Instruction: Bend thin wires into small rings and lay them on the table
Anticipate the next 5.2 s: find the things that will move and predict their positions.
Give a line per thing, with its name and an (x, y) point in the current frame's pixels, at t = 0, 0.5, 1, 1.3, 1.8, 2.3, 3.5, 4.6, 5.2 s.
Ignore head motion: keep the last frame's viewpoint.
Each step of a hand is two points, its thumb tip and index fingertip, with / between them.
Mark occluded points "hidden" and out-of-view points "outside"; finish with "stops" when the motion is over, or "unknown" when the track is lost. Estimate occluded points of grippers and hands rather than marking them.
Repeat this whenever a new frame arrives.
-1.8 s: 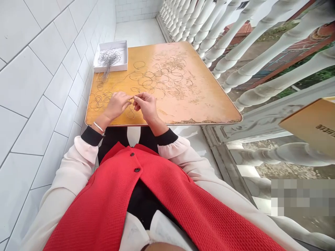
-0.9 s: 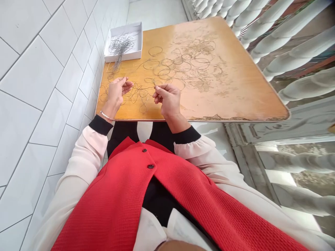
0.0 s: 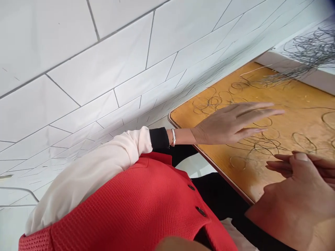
thin wire bent into a ring: (295, 140) (289, 143) (288, 146) (293, 136) (298, 135) outside (325, 134) outside (287, 138)
left hand: (268, 123)/(276, 110) (271, 138)/(278, 140) (276, 142)/(270, 143) (277, 129)/(272, 132) (294, 103)/(283, 113) unknown

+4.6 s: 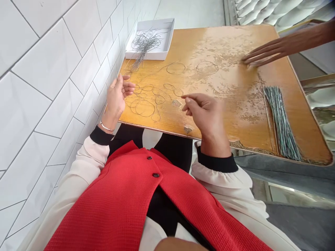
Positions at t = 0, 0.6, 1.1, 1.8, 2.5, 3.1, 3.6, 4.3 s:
thin wire bent into a ring: (170, 93) (156, 99) (153, 96) (161, 86) (160, 86) (158, 77) (153, 82) (153, 88)
left hand: (119, 71)/(129, 79) (146, 96)/(151, 84) (140, 86)/(134, 94) (150, 87)/(151, 89) (144, 91)/(146, 95) (139, 90)/(142, 93) (135, 89)/(139, 92) (142, 94)/(140, 95)
right hand: (184, 100)/(178, 99) (159, 100)/(160, 104) (166, 101)/(162, 105) (172, 86)/(168, 93) (170, 87)/(167, 92) (156, 93)/(158, 95) (151, 100)/(155, 102) (149, 104)/(153, 105)

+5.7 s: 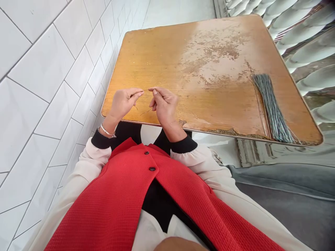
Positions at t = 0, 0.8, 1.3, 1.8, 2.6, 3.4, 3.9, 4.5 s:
thin wire bent into a ring: (146, 90) (147, 80) (149, 79) (148, 75) (147, 79) (149, 95) (152, 89) (150, 95)
left hand: (142, 93)/(143, 96) (137, 88)/(138, 93) (136, 88)/(140, 92) (145, 98)/(146, 98) (141, 93)/(137, 93) (150, 96)/(146, 104) (142, 89)/(141, 97) (141, 88)/(147, 101)
right hand: (152, 87)/(147, 92) (159, 82)/(151, 88) (155, 86)/(152, 91) (156, 82)/(153, 89) (155, 84)/(151, 91) (153, 90)/(153, 91) (158, 84)/(154, 90) (156, 91)/(149, 88)

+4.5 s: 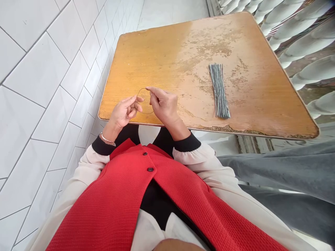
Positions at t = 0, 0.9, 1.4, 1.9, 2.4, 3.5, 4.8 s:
thin wire bent into a ring: (144, 96) (145, 94) (144, 101) (143, 95) (142, 101) (144, 104) (143, 97)
left hand: (136, 90)/(142, 102) (142, 95)/(143, 100) (139, 100)/(140, 106) (141, 93)/(139, 98) (141, 94)/(138, 99) (144, 94)/(135, 104) (140, 91)/(138, 95)
right hand: (151, 92)/(144, 90) (153, 93)/(146, 89) (149, 96)/(141, 94) (148, 92)/(144, 89) (144, 90)/(145, 97) (146, 93)/(145, 100) (149, 89)/(146, 93)

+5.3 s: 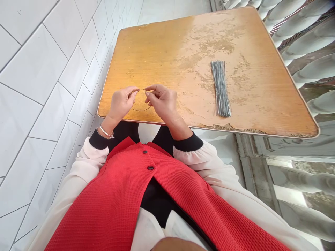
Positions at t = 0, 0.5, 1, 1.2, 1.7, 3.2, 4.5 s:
thin wire bent into a ring: (141, 100) (140, 100) (140, 99) (141, 99) (141, 99) (140, 91) (136, 61)
left hand: (138, 90)/(140, 93) (135, 90)/(136, 97) (135, 91)/(141, 88) (137, 89)/(141, 90) (136, 87)/(138, 89) (132, 85)/(135, 95) (139, 48)/(139, 49)
right hand: (143, 91)/(143, 93) (143, 89)/(143, 99) (144, 89)/(141, 97) (144, 89)/(141, 97) (146, 89)/(141, 96) (145, 89)/(144, 96) (191, 97)/(187, 99)

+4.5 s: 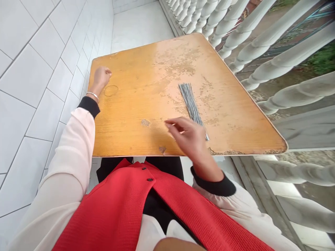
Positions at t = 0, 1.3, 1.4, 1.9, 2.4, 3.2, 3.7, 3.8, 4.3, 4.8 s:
straight thin wire: hidden hidden (208, 112) (141, 115) (128, 113) (142, 120) (169, 112) (176, 109) (178, 109) (177, 112)
left hand: (113, 76)/(113, 77) (113, 119)/(116, 118) (115, 121)/(118, 119) (119, 115)/(122, 108) (114, 112)/(114, 114) (123, 113)/(126, 119) (159, 102)/(158, 103) (176, 106)/(174, 108) (175, 107)/(177, 108) (173, 109)/(176, 111)

